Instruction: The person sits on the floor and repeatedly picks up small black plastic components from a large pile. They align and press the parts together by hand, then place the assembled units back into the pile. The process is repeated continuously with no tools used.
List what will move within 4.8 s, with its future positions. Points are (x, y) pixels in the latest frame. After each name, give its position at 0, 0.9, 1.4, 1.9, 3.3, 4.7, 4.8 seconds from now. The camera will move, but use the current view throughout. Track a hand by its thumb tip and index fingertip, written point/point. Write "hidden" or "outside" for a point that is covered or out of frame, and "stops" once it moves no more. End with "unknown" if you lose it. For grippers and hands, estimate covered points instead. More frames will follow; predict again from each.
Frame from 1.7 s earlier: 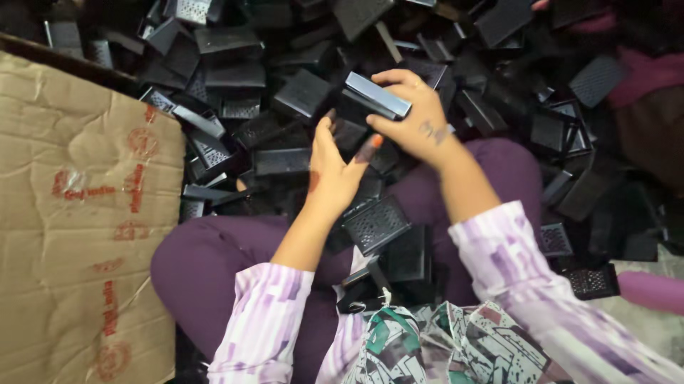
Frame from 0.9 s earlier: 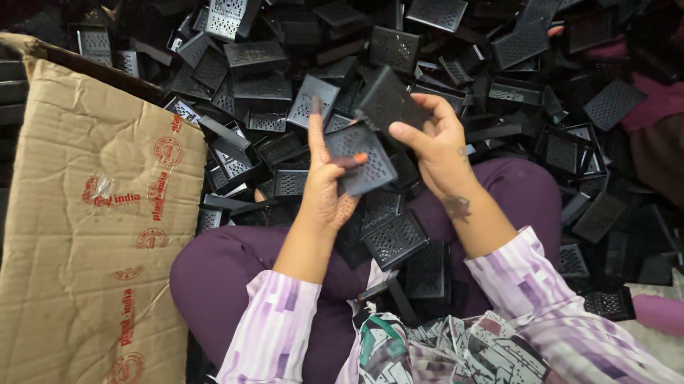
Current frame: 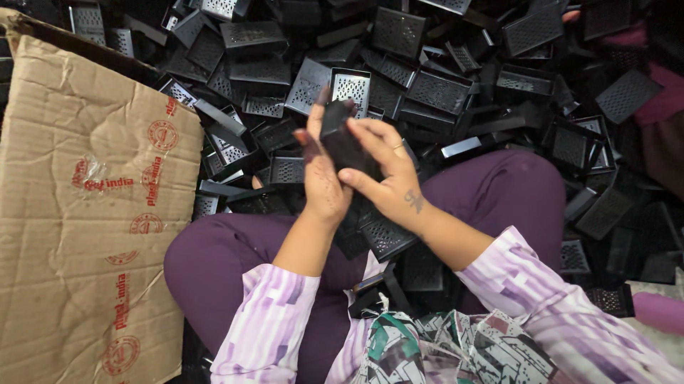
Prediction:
black perforated plastic case half: (351, 144) (350, 139) (50, 147) hidden hidden hidden hidden
black perforated plastic tray: (338, 139) (344, 141) (50, 151) hidden hidden hidden hidden
black perforated plastic case half: hidden hidden hidden hidden (312, 129) (362, 143) (355, 147)
left hand: (291, 135)/(324, 93) (333, 120)/(307, 100) (173, 128)/(45, 123) unknown
right hand: (343, 177)/(351, 126) (350, 167)/(360, 139) (398, 114)/(410, 84) (388, 105)/(417, 45) (396, 70)/(416, 50) (368, 190)/(369, 138) (367, 188)/(371, 137)

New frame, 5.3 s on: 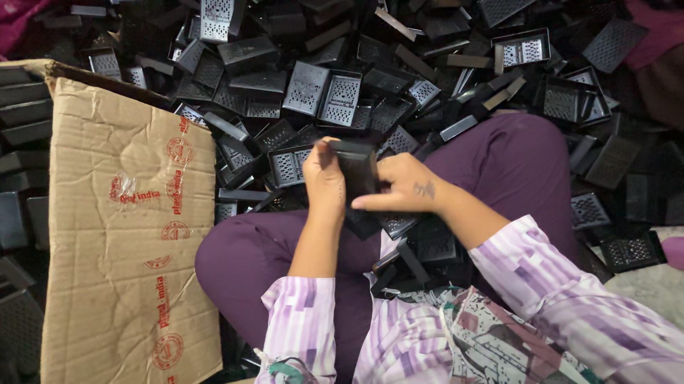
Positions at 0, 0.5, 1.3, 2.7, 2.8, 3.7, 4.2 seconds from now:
black perforated plastic case half: hidden hidden hidden (331, 136) (337, 136) (351, 123) (368, 135)
black perforated plastic tray: hidden hidden hidden (394, 126) (402, 113) (360, 122) (374, 133)
right hand: (364, 205)/(378, 188) (356, 209)/(386, 192) (365, 104)/(371, 64) (408, 121)/(403, 97) (406, 123)/(399, 96) (390, 146)/(374, 113) (370, 146)/(382, 130)

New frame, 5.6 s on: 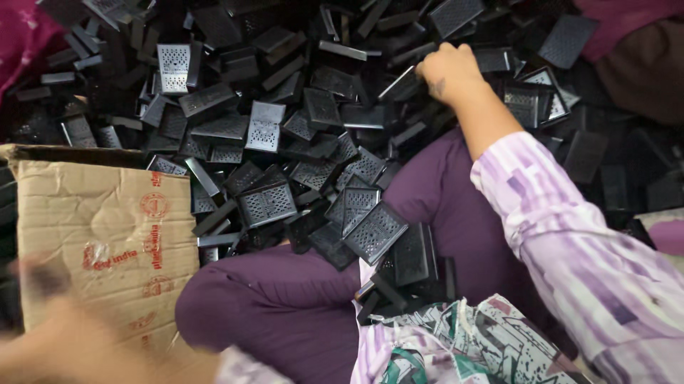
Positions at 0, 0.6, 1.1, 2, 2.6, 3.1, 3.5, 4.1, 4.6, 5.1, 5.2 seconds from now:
black perforated plastic case half: hidden (301, 177) (286, 160) (325, 146) (343, 164) (349, 154) (354, 158) (354, 162) (326, 174) hidden hidden
black perforated plastic tray: hidden hidden (383, 117) (331, 143) (351, 160) (354, 153) (358, 158) (355, 165) (327, 176) hidden hidden
left hand: (4, 267)/outside (321, 163)/(292, 162) (303, 165)/(276, 152) (337, 177)/(318, 141) (340, 193)/(320, 159) (336, 187)/(339, 147) (344, 175)/(343, 139) (315, 192)/(313, 169) (302, 191)/(292, 174) unknown
right hand: (432, 80)/(423, 76) (356, 191)/(349, 164) (401, 130)/(377, 94) (347, 176)/(336, 132) (347, 192)/(343, 159) (349, 171)/(361, 161) (355, 170)/(365, 170) (370, 138)/(354, 153) (342, 192)/(334, 164) (416, 133)/(417, 104) (414, 114)/(412, 99)

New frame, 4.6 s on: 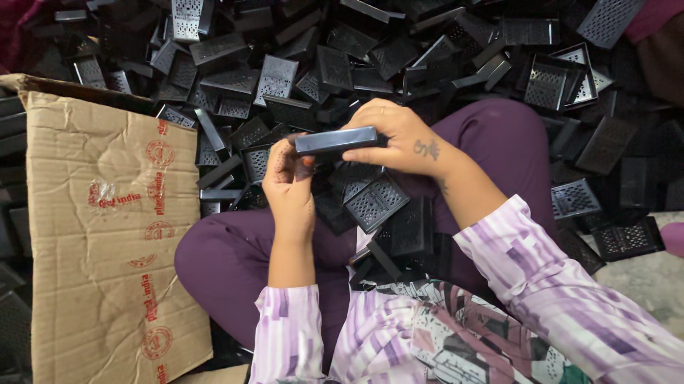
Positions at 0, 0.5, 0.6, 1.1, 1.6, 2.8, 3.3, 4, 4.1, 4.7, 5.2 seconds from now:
black perforated plastic case half: hidden hidden hidden (366, 155) (327, 173) (305, 128) (307, 132) (368, 149) (363, 146) (340, 159) (347, 164)
black perforated plastic tray: hidden hidden hidden hidden (352, 165) (355, 164) (352, 169) (377, 137) (370, 141) (349, 156) (355, 163)
right hand: (352, 161)/(346, 131) (434, 111)/(439, 79) (434, 90)/(434, 73) (369, 133)/(357, 109) (383, 92)/(377, 62) (360, 182)/(335, 143) (352, 165)/(331, 141) (385, 120)/(367, 91) (375, 124)/(361, 93) (346, 190)/(330, 120) (363, 197)/(335, 121)

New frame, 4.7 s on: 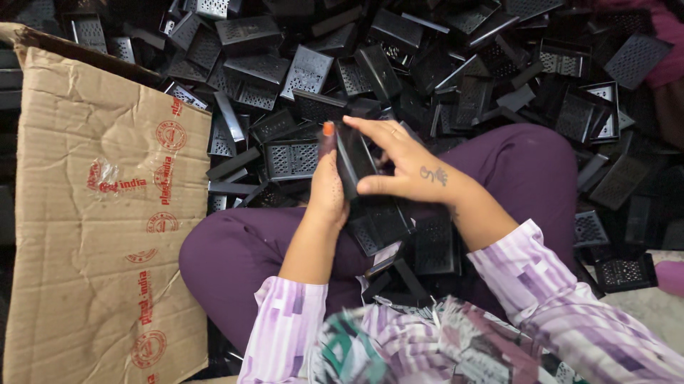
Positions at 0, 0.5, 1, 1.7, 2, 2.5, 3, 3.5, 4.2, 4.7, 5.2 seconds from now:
black perforated plastic case half: (351, 160) (359, 167) (358, 145) (380, 132) (366, 128) (361, 132) (361, 140) (356, 133) (168, 138) hidden hidden
black perforated plastic tray: (360, 158) (367, 167) (368, 145) (383, 136) (368, 132) (362, 136) (364, 141) (354, 139) (168, 144) hidden hidden
left hand: (334, 144)/(356, 129) (345, 138)/(370, 138) (377, 161)/(376, 151) (378, 156)/(365, 129) (365, 142)/(350, 123) (356, 143)/(332, 113) (366, 152)/(344, 116) (376, 150)/(330, 117) (194, 152)/(155, 145) unknown
right hand: (359, 194)/(350, 119) (372, 203)/(357, 121) (378, 189)/(366, 110) (396, 124)/(392, 108) (389, 126)/(384, 106) (380, 147)/(375, 117) (382, 175)/(365, 130) (368, 168)/(383, 154) (375, 143)/(382, 122) (384, 176)/(380, 164) (382, 128)/(379, 116)

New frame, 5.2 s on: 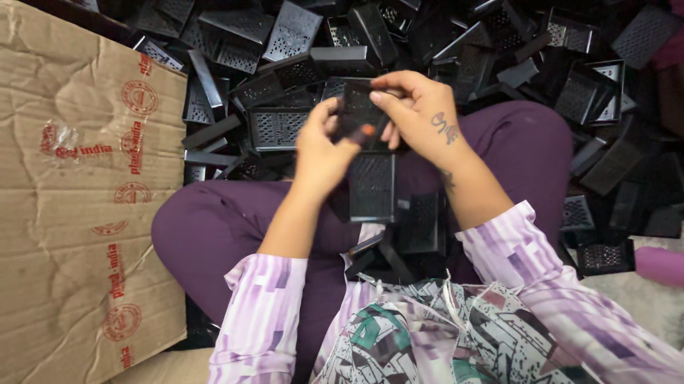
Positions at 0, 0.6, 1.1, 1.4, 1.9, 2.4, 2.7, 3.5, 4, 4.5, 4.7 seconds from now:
black perforated plastic case half: (361, 109) (320, 119) (300, 133) (316, 127) (340, 154) (339, 146) (339, 142) (340, 133) (357, 145) stops
black perforated plastic tray: hidden hidden hidden (442, 51) (349, 97) (349, 135) (354, 139) (392, 110) (370, 143) (367, 147) (372, 144)
left hand: (364, 130)/(340, 97) (290, 107)/(328, 96) (246, 107)/(284, 94) (269, 101)/(305, 90) (291, 97)/(343, 96) (304, 101)/(352, 100) (319, 112)/(345, 109) (366, 192)/(333, 82) (374, 200)/(342, 91) (377, 193)/(324, 107) (376, 196)/(331, 107)
right hand: (377, 97)/(373, 84) (384, 141)/(371, 125) (428, 85)/(440, 69) (435, 67)/(451, 27) (373, 93)/(369, 55) (361, 168)/(349, 118) (367, 179)/(347, 91) (386, 172)/(389, 69) (386, 183)/(372, 93) (395, 202)/(364, 108) (370, 163)/(360, 90)

